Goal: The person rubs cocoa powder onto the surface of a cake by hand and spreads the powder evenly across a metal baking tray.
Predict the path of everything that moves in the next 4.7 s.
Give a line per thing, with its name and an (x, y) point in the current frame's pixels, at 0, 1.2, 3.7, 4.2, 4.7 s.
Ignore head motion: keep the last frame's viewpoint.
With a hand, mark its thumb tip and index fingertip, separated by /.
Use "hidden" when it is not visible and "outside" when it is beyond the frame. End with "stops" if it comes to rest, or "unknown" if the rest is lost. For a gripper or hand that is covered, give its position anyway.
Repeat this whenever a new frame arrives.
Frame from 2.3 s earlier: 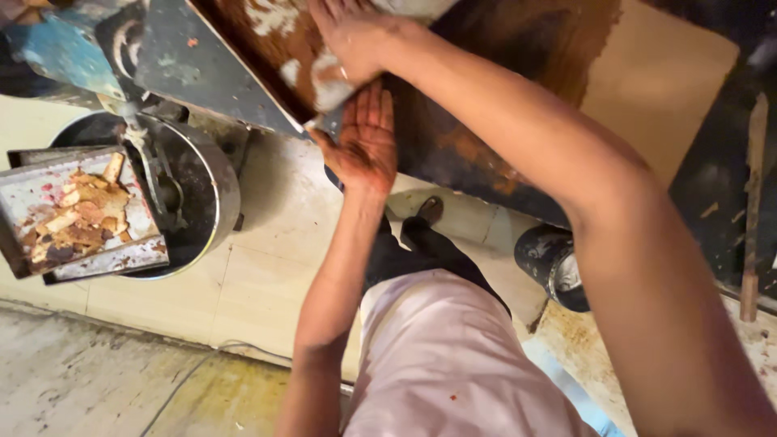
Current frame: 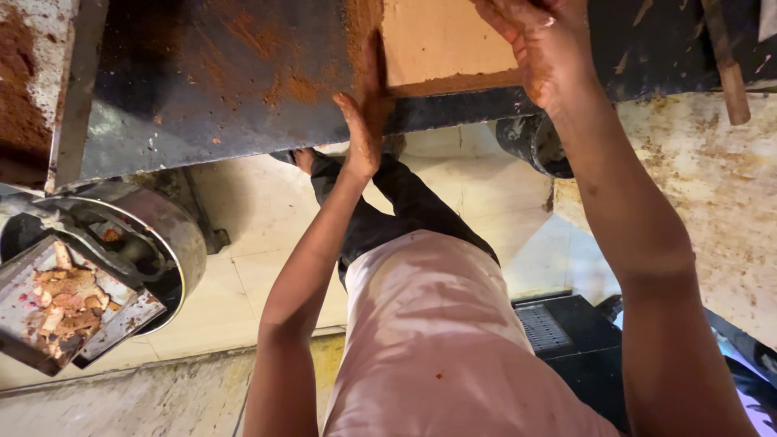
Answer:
square tan frosted cake on a board: (449, 39) (574, 21) stops
left hand: (338, 96)/(374, 45) (193, 57)/(217, 8) unknown
right hand: outside (426, 128)/(458, 103) (531, 106)/(563, 78) outside outside

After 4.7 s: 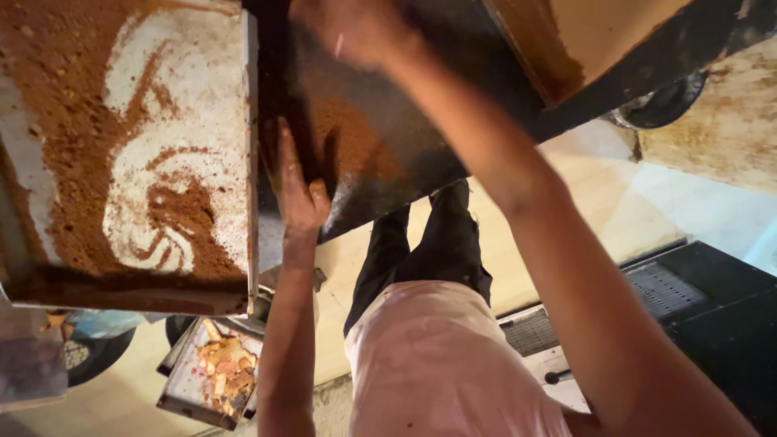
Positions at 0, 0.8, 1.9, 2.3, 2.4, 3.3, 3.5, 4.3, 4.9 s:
left hand: (316, 177)/(284, 129) (320, 141)/(290, 80) (401, 21)/outside (383, 41)/outside (414, 69)/(407, 16) (488, 138)/(485, 100) (457, 166)/(460, 124) (351, 197)/(341, 136) (308, 210)/(300, 150)
right hand: (284, 55)/(288, 12) (334, 133)/(317, 94) (674, 144)/(641, 125) (671, 140)/(643, 123) (669, 138)/(642, 122) (648, 87)/(649, 56) (634, 47)/(632, 38) (490, 131)/(530, 125) (447, 62)/(504, 72)

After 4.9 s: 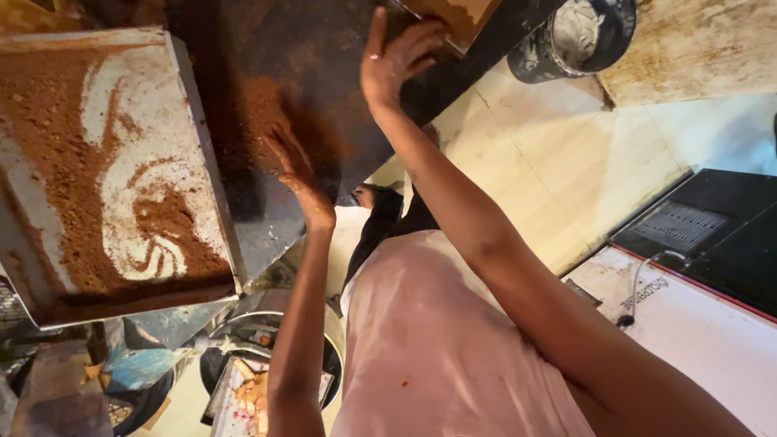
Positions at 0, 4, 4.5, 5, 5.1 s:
left hand: (284, 177)/(267, 132) (279, 29)/(277, 15) unknown

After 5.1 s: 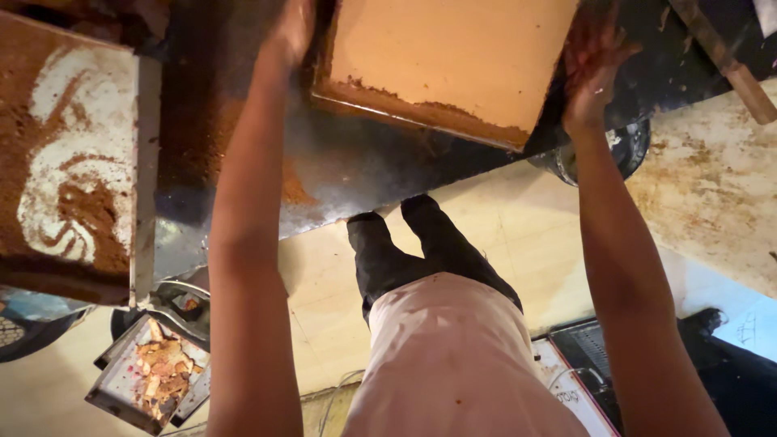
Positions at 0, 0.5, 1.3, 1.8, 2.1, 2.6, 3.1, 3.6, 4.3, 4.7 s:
square tan frosted cake on a board: (443, 56) (443, 56) (443, 56) (443, 56) (443, 56) (443, 56) (443, 56) (443, 56) (480, 64) (476, 77)
left hand: outside (314, 93)/(324, 60) (218, 182)/(238, 111) (211, 134)/(235, 77) (192, 88)/(227, 43) (198, 162)/(207, 134) (201, 164)/(212, 144) (263, 153)/(262, 125) (288, 158)/(292, 133) (280, 158)/(285, 128)
right hand: (625, 67)/(623, 22) (628, 148)/(638, 121) (363, 70)/(412, 57) (272, 92)/(265, 76) (279, 141)/(279, 117) (149, 166)/(135, 136) (126, 203)/(116, 181) (285, 121)/(284, 97) (587, 122)/(595, 124) (574, 123)/(583, 123)

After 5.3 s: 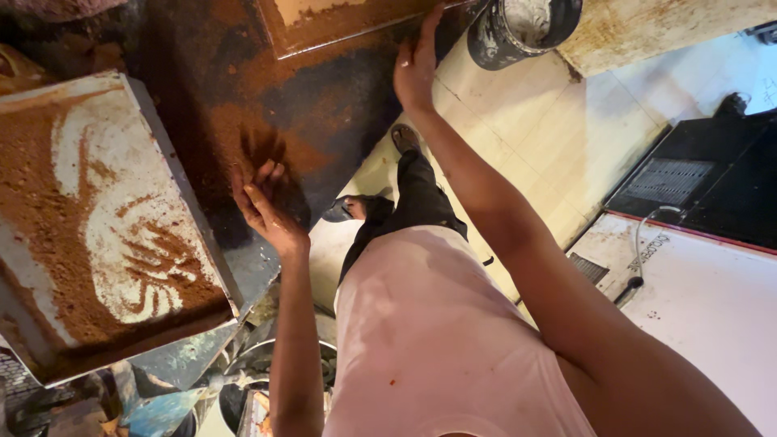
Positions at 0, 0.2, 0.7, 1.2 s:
right hand: (414, 38)/(445, 4) (438, 8)/outside (430, 19)/outside (349, 71)/(389, 34)

